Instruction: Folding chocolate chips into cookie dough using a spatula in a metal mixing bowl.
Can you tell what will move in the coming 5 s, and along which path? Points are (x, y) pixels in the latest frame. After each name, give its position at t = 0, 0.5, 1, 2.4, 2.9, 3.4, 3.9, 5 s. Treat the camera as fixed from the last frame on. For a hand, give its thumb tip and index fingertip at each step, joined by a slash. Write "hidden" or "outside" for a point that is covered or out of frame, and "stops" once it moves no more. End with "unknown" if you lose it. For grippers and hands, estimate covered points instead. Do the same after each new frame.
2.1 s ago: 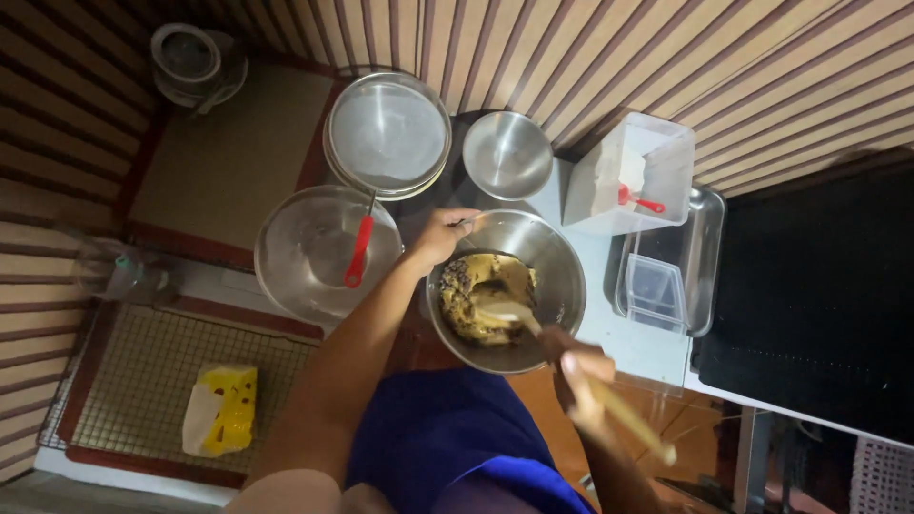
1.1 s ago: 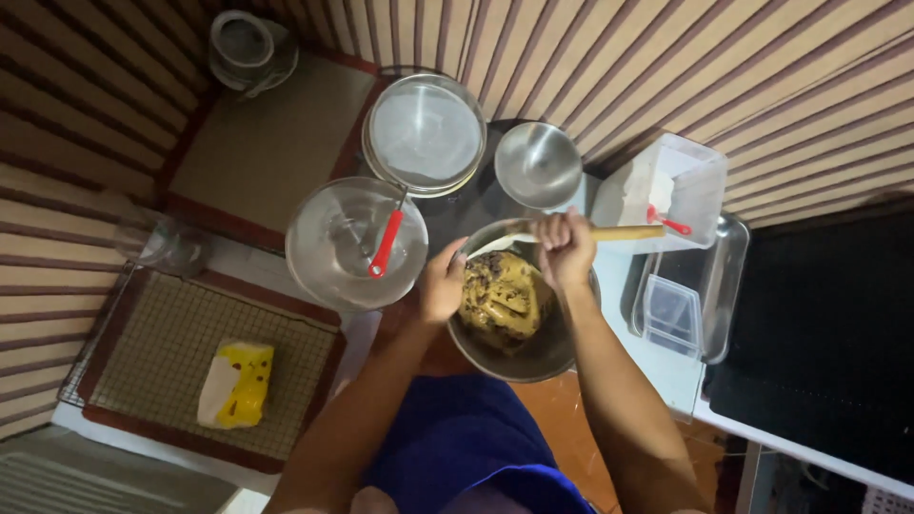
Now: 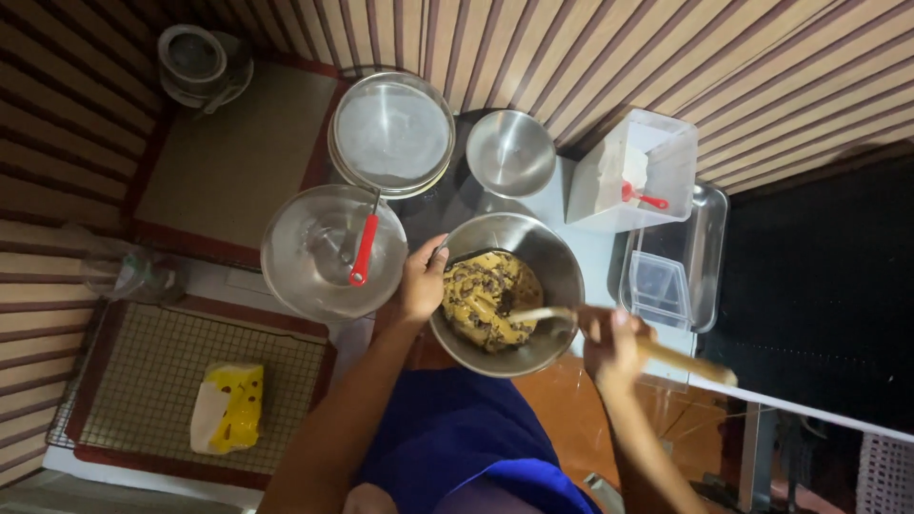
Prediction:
white spatula with wooden handle: (617, 334) (557, 258) (561, 361) (571, 358) (618, 266) (552, 250) (586, 320) (613, 270)
left hand: (444, 248)/(448, 234) (442, 250)/(446, 233) (440, 251)/(445, 237) (480, 213)/(491, 204) (464, 250)/(452, 217) (446, 236)/(451, 223) (482, 214)/(494, 206) (443, 263)/(438, 241)
right hand: (613, 308)/(615, 340) (554, 228)/(531, 248) (554, 345)/(545, 376) (557, 341)/(548, 366) (634, 236)/(621, 262) (573, 220)/(566, 251) (586, 300)/(584, 330) (643, 239)/(614, 260)

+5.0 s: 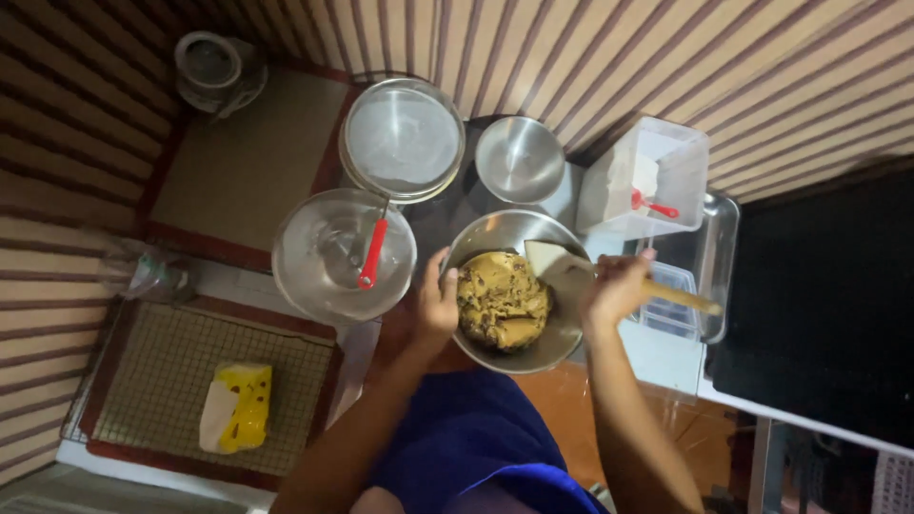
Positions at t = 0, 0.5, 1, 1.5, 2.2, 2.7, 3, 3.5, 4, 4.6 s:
metal mixing bowl with cookie dough: (516, 291) (519, 303) (516, 308) (516, 303) (520, 304) (515, 309) (517, 308) (519, 304) (518, 305) (519, 312)
white spatula with wooden handle: (621, 280) (571, 263) (597, 340) (620, 377) (595, 262) (568, 273) (603, 326) (605, 314) (540, 293) (620, 324)
left hand: (451, 270)/(446, 248) (490, 229)/(505, 219) (496, 230)/(513, 224) (491, 225)/(506, 218) (456, 267)/(456, 251) (504, 232)/(517, 225) (500, 233)/(514, 225) (497, 231)/(508, 221) (453, 281)/(459, 250) (460, 285)/(476, 247)
right hand: (653, 250)/(623, 270) (589, 232)/(583, 266) (595, 316)/(590, 354) (611, 357)/(601, 386) (618, 234)/(604, 255) (580, 246)/(582, 282) (601, 304)/(602, 339) (593, 292)/(594, 329) (499, 279)/(516, 299) (588, 304)/(602, 341)

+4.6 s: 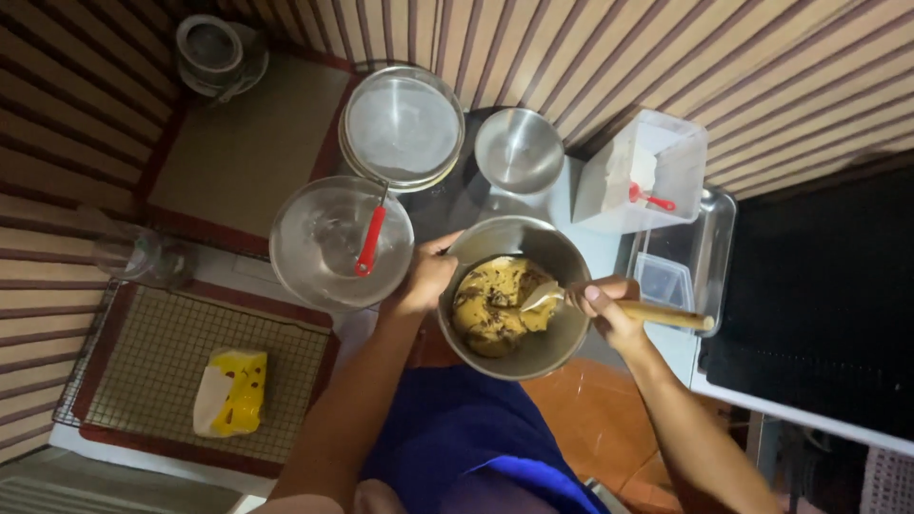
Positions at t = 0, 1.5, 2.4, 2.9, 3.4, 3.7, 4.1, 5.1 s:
white spatula with wooden handle: (614, 306) (649, 282) (586, 363) (579, 260) (595, 267) (590, 311) (585, 279) (576, 300)
left hand: (456, 269)/(472, 232) (451, 278)/(453, 243) (446, 279)/(452, 243) (451, 277)/(455, 240) (449, 275)/(452, 239) stops
right hand: (582, 285)/(596, 323) (679, 247)/(638, 264) (588, 343)/(577, 380) (560, 246)/(554, 261) (586, 235)/(582, 267) (603, 280)/(581, 302) (626, 250)/(606, 264) (575, 268)/(556, 299)

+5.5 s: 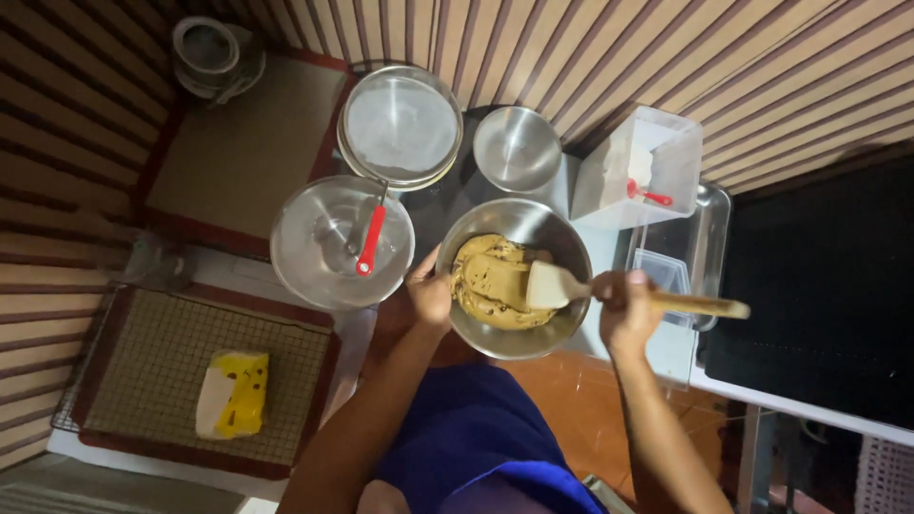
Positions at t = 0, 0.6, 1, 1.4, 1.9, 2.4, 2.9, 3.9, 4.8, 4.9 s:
white spatula with wooden handle: (633, 297) (621, 286) (580, 239) (594, 309) (558, 330) (571, 305) (587, 246) (557, 228) (605, 300) (603, 296)
right hand: (636, 268)/(614, 296) (630, 268)/(643, 272) (599, 222)/(601, 216) (610, 316)/(590, 309) (552, 329)/(531, 333) (567, 300)/(549, 299) (580, 228)/(571, 220) (539, 219)/(526, 212) (606, 275)/(602, 261) (603, 263)/(599, 252)

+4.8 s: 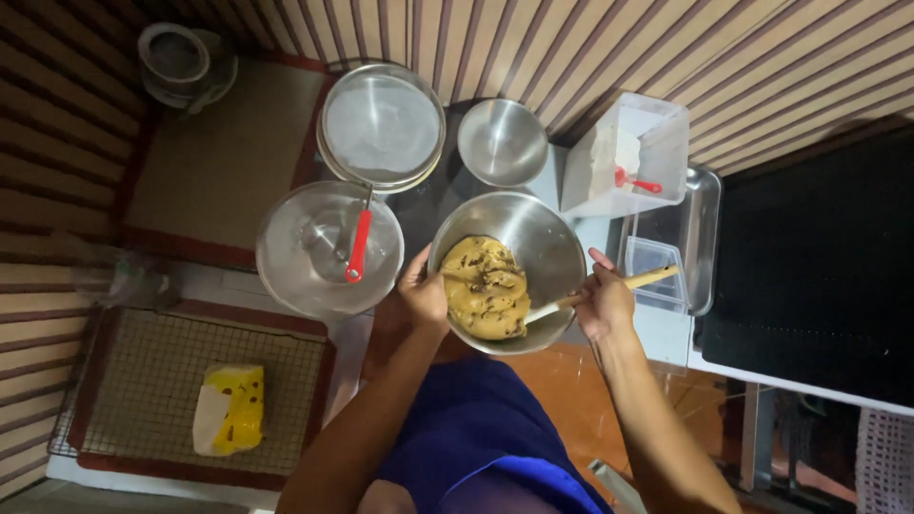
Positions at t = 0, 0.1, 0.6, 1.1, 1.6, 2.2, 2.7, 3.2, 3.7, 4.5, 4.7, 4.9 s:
white spatula with wooden handle: (597, 293) (595, 289) (609, 245) (587, 285) (631, 272) (604, 265) (591, 265) (535, 232) (589, 295) (577, 288) (607, 233) (557, 248)
right hand: (597, 267)/(592, 254) (594, 256)/(589, 245) (661, 201)/(661, 201) (633, 256)/(597, 288) (668, 234)/(635, 260) (630, 223)/(604, 248) (624, 244)/(604, 268) (563, 199)/(568, 231) (613, 279)/(609, 311) (582, 260)/(578, 289) (597, 210)/(585, 239) (547, 210)/(548, 218)

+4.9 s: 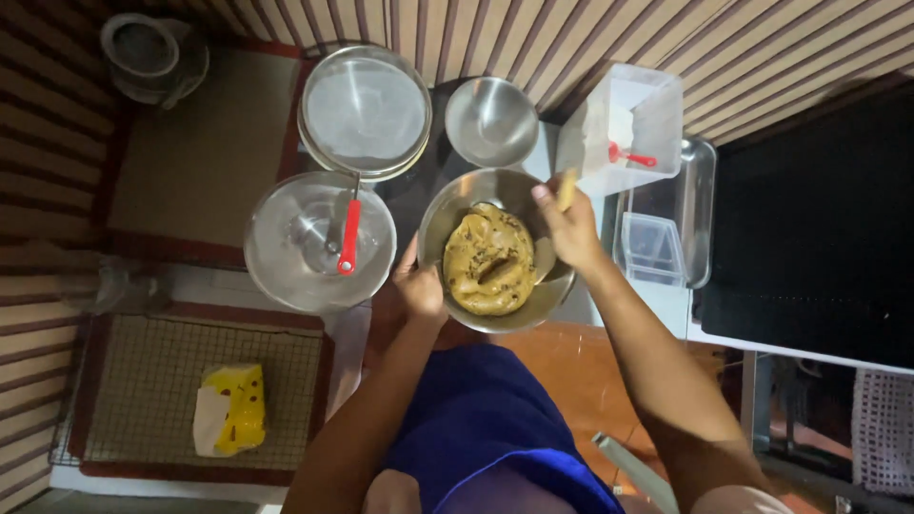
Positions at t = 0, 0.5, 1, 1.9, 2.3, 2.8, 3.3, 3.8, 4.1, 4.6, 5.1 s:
white spatula with wooden handle: (553, 228) (573, 287) (594, 249) (594, 271) (637, 259) (557, 316) (562, 264) (551, 297) (557, 219) (568, 305) (521, 240)
left hand: (438, 255)/(422, 228) (439, 271)/(419, 234) (437, 279)/(416, 239) (433, 250)/(419, 230) (433, 250)/(420, 230) (433, 256)/(419, 234) (432, 259)/(417, 233) stops
right hand: (540, 189)/(542, 198) (606, 254)/(585, 274) (658, 226)/(636, 242) (614, 234)/(599, 266) (660, 232)/(652, 253) (555, 295)/(539, 315) (569, 244)/(569, 263) (563, 282)/(550, 315) (567, 193)/(561, 218) (529, 293)/(553, 329) (503, 228)/(514, 209)

